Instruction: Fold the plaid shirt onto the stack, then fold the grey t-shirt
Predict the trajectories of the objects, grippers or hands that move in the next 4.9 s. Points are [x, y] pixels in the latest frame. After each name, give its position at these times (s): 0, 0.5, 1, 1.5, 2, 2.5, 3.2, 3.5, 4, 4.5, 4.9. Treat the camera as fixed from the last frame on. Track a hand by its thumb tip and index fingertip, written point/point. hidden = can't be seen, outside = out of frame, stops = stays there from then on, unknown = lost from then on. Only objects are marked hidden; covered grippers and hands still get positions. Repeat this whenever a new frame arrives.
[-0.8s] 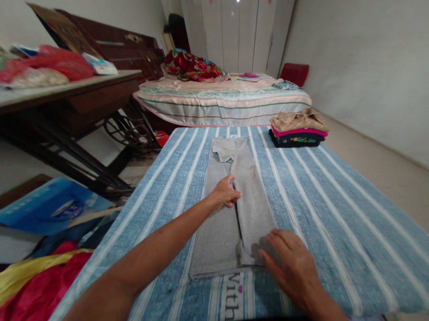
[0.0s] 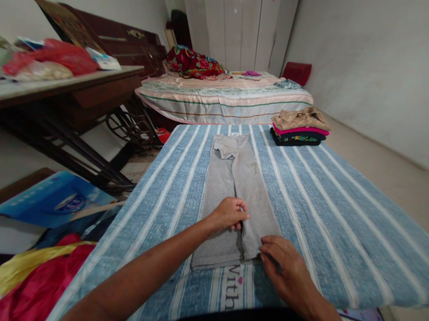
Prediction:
left hand: [249, 217]/[247, 213] [253, 237]/[253, 213] [254, 241]/[252, 220] [250, 244]/[249, 228] [245, 244]/[250, 235] [240, 242]/[241, 233] [235, 254]/[239, 226] [202, 269]/[210, 254] [196, 268]/[208, 260] [198, 263]/[208, 255] [193, 266]/[204, 259]
right hand: [269, 255]/[259, 251] [253, 262]/[250, 249] [255, 259]/[255, 242] [257, 261]/[255, 247] [258, 259]/[254, 248] [277, 255]/[273, 241] [253, 247]/[257, 220] [253, 262]/[246, 249] [251, 262]/[244, 256] [257, 251]/[251, 252] [255, 254]/[251, 254]

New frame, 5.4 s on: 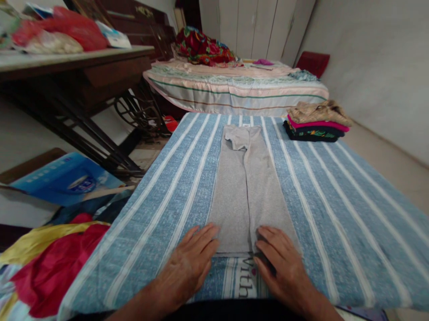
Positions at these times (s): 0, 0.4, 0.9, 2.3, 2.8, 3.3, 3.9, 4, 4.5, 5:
grey t-shirt: [246, 183] [240, 180] [240, 180] [240, 180] [240, 180] [240, 180] [234, 167] [234, 166] [228, 168] [227, 169]
left hand: [204, 254]/[221, 244] [205, 253]/[219, 244] [228, 271]/[236, 235] [237, 198]/[241, 184] [237, 166]/[232, 156] [238, 163]/[234, 153] [232, 129]/[230, 128] [236, 125]/[235, 125] [255, 124]/[254, 124] [256, 117]/[253, 119]
right hand: [261, 257]/[256, 246] [261, 257]/[253, 242] [249, 271]/[243, 243] [247, 234]/[244, 221] [248, 162]/[254, 151] [245, 155]/[250, 146] [242, 141]/[247, 136] [242, 141]/[247, 136] [243, 137]/[248, 134] [242, 138]/[248, 134]

